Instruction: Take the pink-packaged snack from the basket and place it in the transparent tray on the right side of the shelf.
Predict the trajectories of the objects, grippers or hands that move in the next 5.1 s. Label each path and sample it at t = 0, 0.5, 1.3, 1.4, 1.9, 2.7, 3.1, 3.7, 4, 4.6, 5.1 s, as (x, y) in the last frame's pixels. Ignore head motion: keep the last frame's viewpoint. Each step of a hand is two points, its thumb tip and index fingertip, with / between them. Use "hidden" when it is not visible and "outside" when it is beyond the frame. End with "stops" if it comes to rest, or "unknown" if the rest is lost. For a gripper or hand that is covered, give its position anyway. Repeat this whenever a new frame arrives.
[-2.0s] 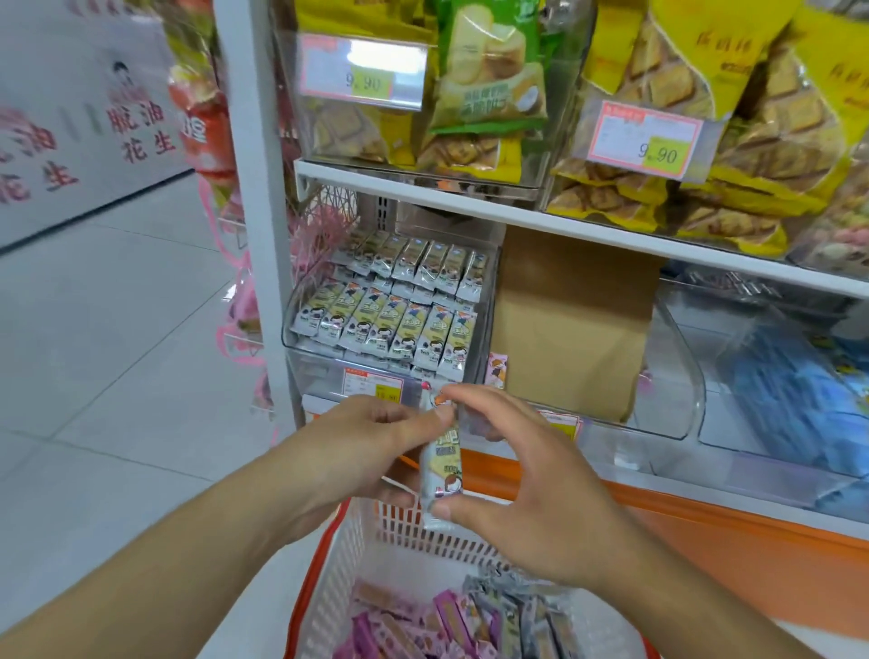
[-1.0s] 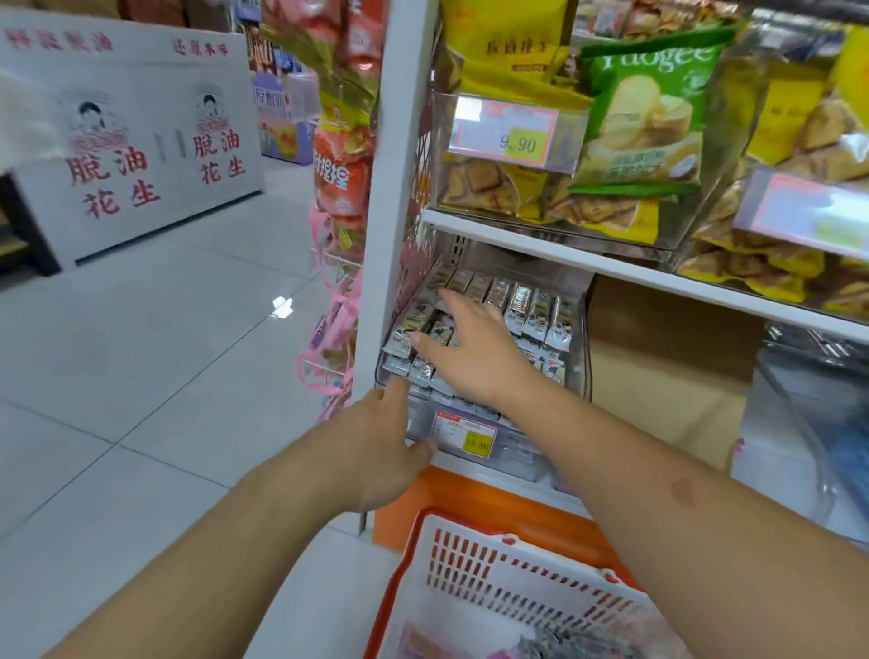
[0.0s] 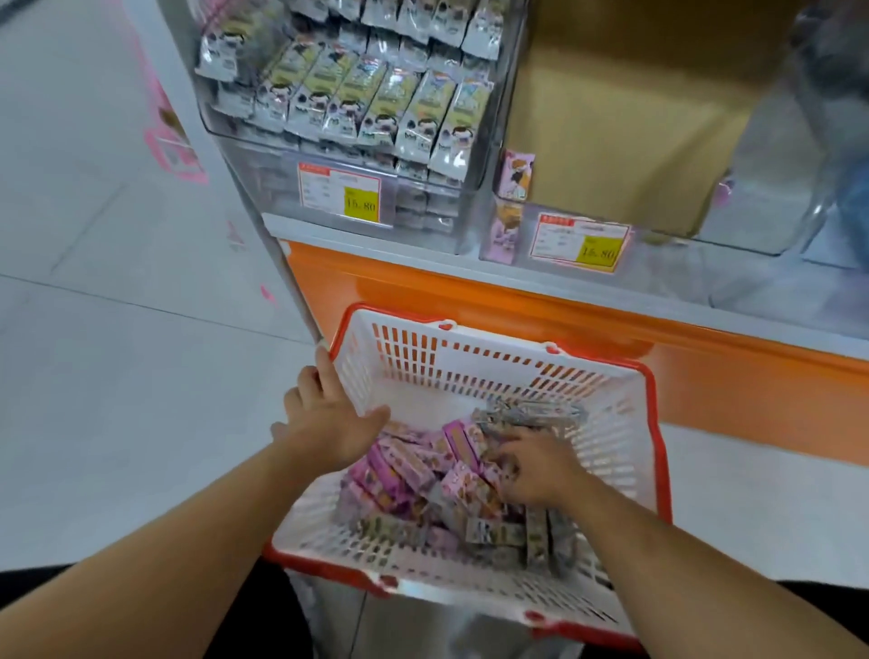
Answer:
silver and yellow snack packet: hidden (484, 411) (453, 320) (468, 304) (441, 270) (275, 36) (279, 49) stops
silver and yellow snack packet: hidden hidden hidden hidden hidden hidden hidden hidden hidden (460, 489) (514, 336)
left hand: (390, 400)/(315, 345) (385, 372)/(329, 315) (450, 290)/(458, 287) (478, 265)/(471, 282) (443, 248)/(456, 271) (254, 237)/(212, 111) (264, 239)/(221, 112) (364, 373)/(334, 329) (379, 419)/(317, 351) (367, 402)/(318, 350) (501, 393)/(504, 372)
right hand: (502, 487)/(484, 460) (475, 446)/(458, 389) (485, 345)/(453, 249) (483, 316)/(479, 256) (422, 332)/(450, 186) (223, 40)/outside (227, 59)/outside (428, 385)/(428, 373) (450, 502)/(432, 462) (471, 483)/(455, 462) (563, 351)/(547, 287)

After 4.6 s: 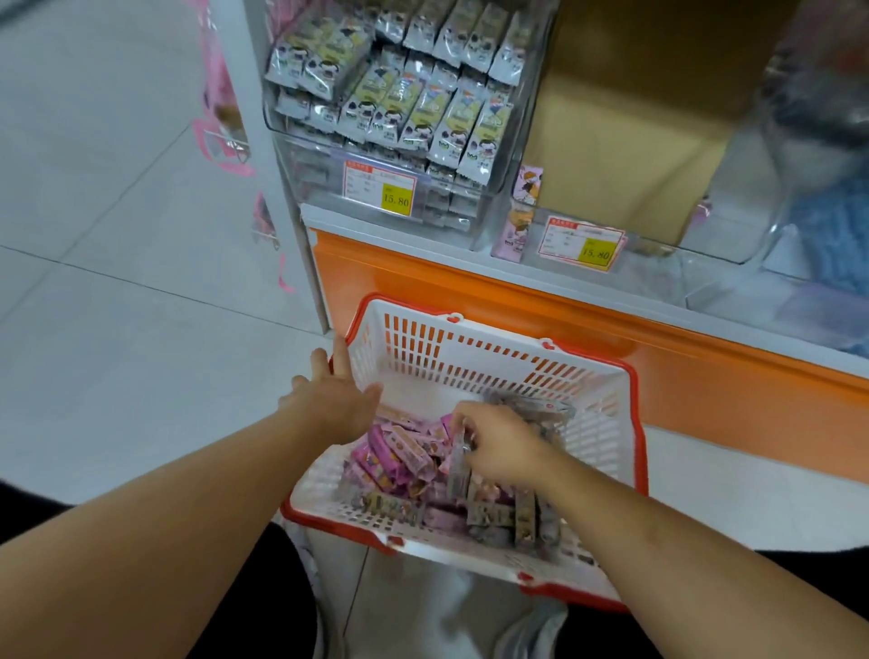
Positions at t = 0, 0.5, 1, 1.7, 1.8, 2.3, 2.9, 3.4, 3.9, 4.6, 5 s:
silver and yellow snack packet: (460, 466) (521, 310) (490, 272) (393, 72) (376, 76) (368, 80) stops
silver and yellow snack packet: (387, 505) (387, 505) (387, 505) (387, 505) (387, 505) (387, 505) (387, 505) (377, 502) (407, 475) (467, 236) (453, 199)
left hand: (381, 381)/(337, 334) (519, 349)/(519, 337) (510, 218)/(502, 227) (346, 207)/(306, 120) (351, 210)/(308, 115) (362, 184)/(315, 116) (395, 345)/(369, 308) (399, 394)/(348, 337) (386, 384)/(357, 338) (518, 214)/(462, 261) (464, 140)/(463, 191)
right hand: (471, 460)/(458, 440) (567, 323)/(558, 269) (488, 300)/(508, 184) (359, 77)/outside (348, 76)/(391, 26) (350, 74)/(382, 43) (442, 385)/(445, 373) (384, 505)/(389, 492) (420, 483)/(410, 444) (466, 277)/(479, 180) (437, 214)/(474, 137)

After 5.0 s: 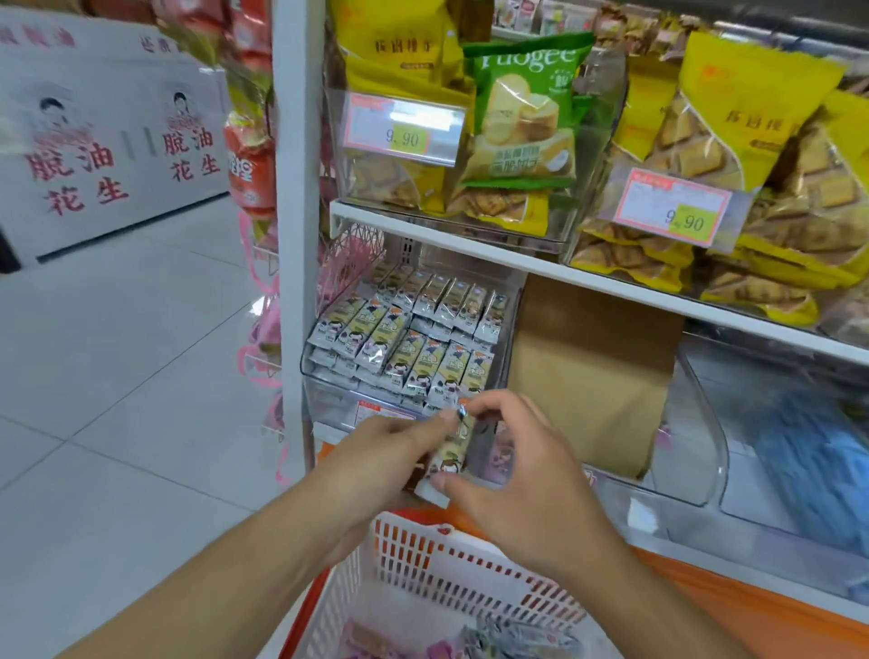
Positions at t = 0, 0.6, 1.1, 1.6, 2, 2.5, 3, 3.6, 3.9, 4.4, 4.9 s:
silver and yellow snack packet: (447, 454) (402, 343) stops
silver and yellow snack packet: outside outside outside outside outside (515, 583) (512, 490) (477, 444) (440, 359) (428, 357) (428, 356)
left hand: (456, 413)/(455, 442) (389, 443)/(359, 368) (406, 476)/(385, 439) (358, 605)/(300, 569) (363, 595)/(303, 568) (521, 558)/(495, 582) (518, 469)/(487, 455) (449, 415)/(458, 418) (393, 437)/(379, 375) (403, 444)/(381, 377) (403, 587)/(371, 510)
right hand: (433, 476)/(464, 418) (384, 362)/(410, 335) (440, 457)/(443, 427) outside outside (539, 548)/(543, 560) (534, 500)/(554, 528) (460, 470)/(484, 378) (421, 372)/(451, 324) (419, 372)/(443, 335) (501, 610)/(508, 577)

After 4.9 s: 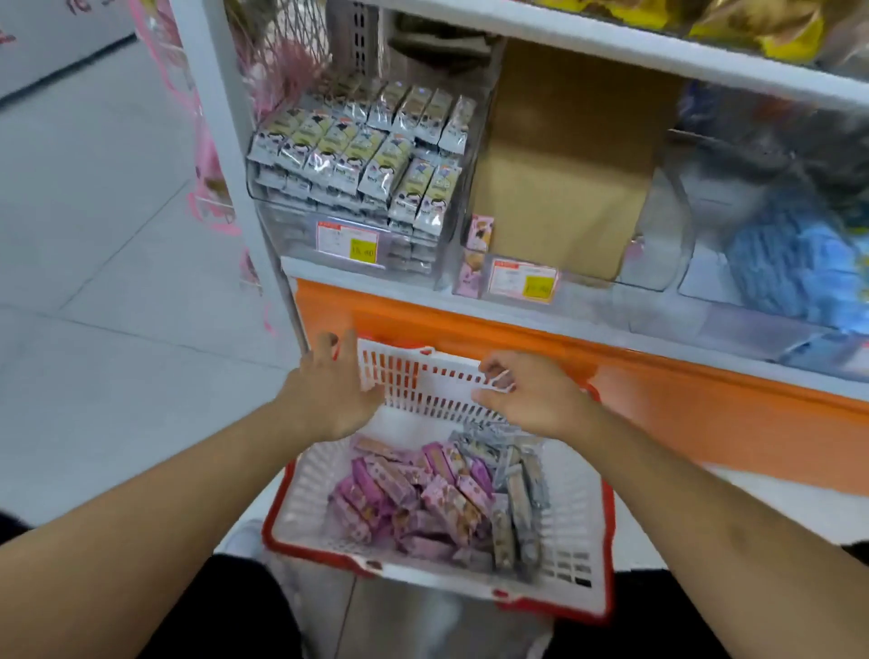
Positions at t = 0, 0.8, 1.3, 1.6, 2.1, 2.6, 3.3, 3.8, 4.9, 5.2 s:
silver and yellow snack packet: hidden (518, 499) (498, 354) (477, 302) (444, 274) (421, 176) (410, 169) stops
silver and yellow snack packet: hidden hidden hidden hidden hidden hidden hidden (504, 473) (458, 321) (451, 264)
left hand: (384, 385)/(349, 329) (377, 426)/(316, 369) (480, 333)/(480, 360) (471, 322)/(467, 304) (458, 290)/(457, 295) (380, 246)/(351, 193) (393, 300)/(362, 245) (361, 414)/(312, 364) (480, 317)/(455, 340) (467, 237)/(446, 275)
right hand: (473, 393)/(480, 372) (513, 499)/(514, 482) (525, 365)/(511, 324) (509, 324)/(498, 283) (468, 288)/(472, 214) (405, 194)/(436, 128) (457, 230)/(456, 186) (514, 492)/(508, 474) (470, 287)/(484, 233) (438, 288)/(446, 210)

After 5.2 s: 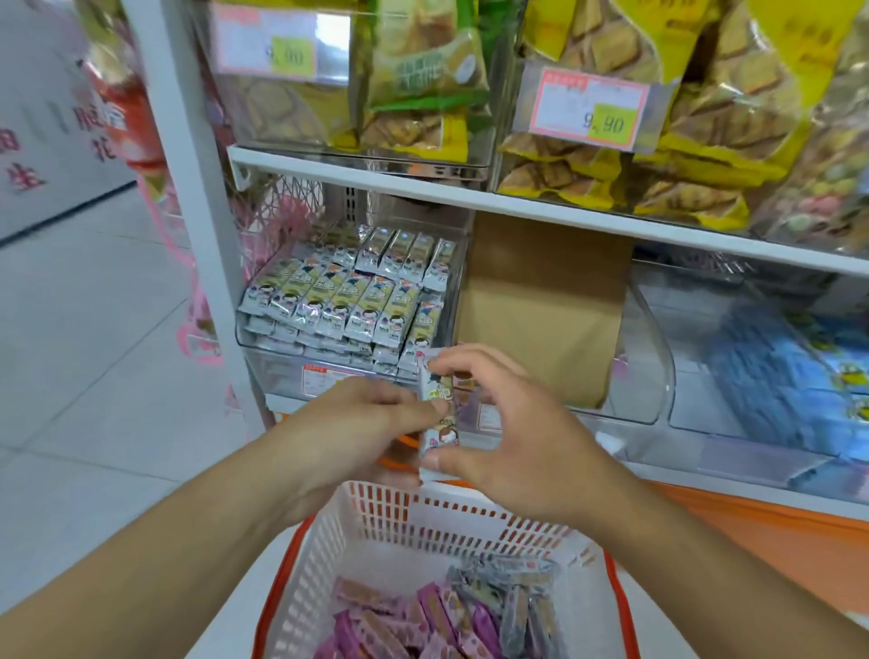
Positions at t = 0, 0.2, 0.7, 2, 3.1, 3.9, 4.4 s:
silver and yellow snack packet: (439, 414) (443, 344) (421, 320) stops
silver and yellow snack packet: hidden hidden hidden hidden (446, 491) (345, 276) (309, 227)
left hand: (452, 399)/(433, 435) (399, 358)/(403, 365) (384, 399)/(372, 344) (349, 560)/(290, 514) (470, 486)/(452, 495) (274, 319)/(220, 282) (276, 333)/(207, 281)
right hand: (425, 453)/(430, 372) (423, 369)/(443, 309) (399, 334)/(424, 293) (503, 596)/(509, 562) (463, 504)/(440, 401) (327, 289)/(354, 242) (292, 239)/(313, 213)

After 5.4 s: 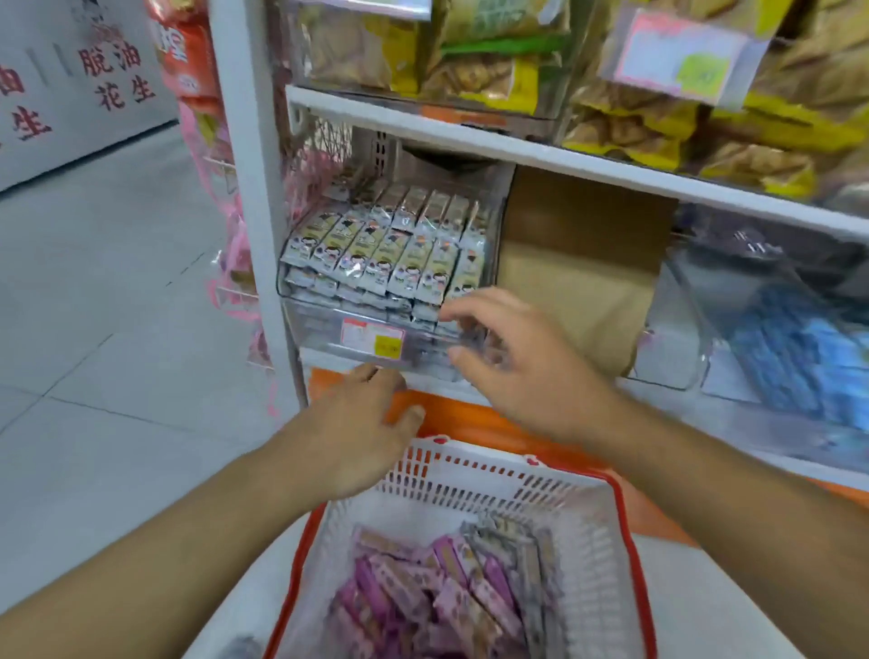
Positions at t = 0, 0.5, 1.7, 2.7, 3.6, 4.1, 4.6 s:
silver and yellow snack packet: hidden hidden (509, 481) (470, 337) (368, 177) stops
left hand: (419, 402)/(405, 385) (379, 523)/(343, 447) (463, 445)/(453, 468) (451, 338)/(444, 353) (352, 325)/(260, 255) (357, 336)/(300, 262) (388, 497)/(351, 432)
right hand: (455, 348)/(440, 318) (517, 552)/(511, 513) (527, 491)/(510, 460) (460, 366)/(486, 295) (355, 184)/(362, 165) (387, 233)/(395, 194) (508, 514)/(500, 484)

